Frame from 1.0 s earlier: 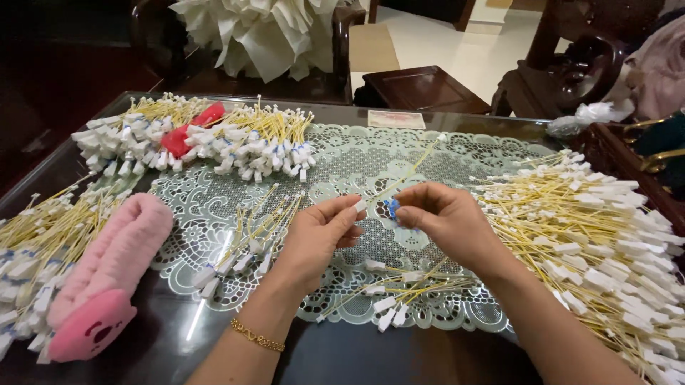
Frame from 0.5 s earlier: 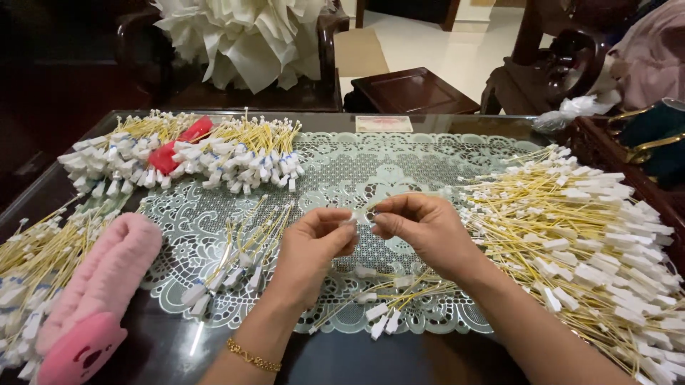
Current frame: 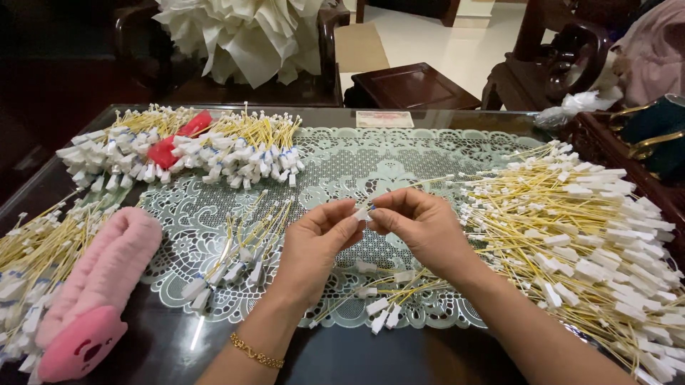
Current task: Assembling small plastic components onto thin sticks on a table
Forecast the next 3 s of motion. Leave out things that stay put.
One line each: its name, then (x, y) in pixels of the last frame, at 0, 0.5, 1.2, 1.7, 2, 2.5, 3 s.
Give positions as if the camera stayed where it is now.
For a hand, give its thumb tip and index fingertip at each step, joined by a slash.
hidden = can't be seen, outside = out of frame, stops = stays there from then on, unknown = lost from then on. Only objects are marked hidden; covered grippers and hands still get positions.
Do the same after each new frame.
yellow stick with white connector: (400, 188) (387, 188) (388, 187) (278, 235) (281, 240) hidden hidden
yellow stick with white connector: (405, 273) (405, 273) (405, 273) (405, 273) (408, 278) (422, 267) (423, 147)
small blue plastic clip: (369, 207) (366, 208) (355, 211) hidden hidden hidden hidden
left hand: (357, 218)/(356, 205) (359, 219)/(359, 209) (350, 219)/(352, 211) (258, 244)/(268, 232) (338, 291)/(341, 267) (326, 241)/(332, 224) (393, 216)/(398, 199)
right hand: (371, 213)/(374, 203) (373, 210)/(368, 203) (365, 219)/(357, 209) (381, 274)/(383, 269) (393, 285)/(392, 272) (398, 263)/(397, 265) (398, 205)/(393, 204)

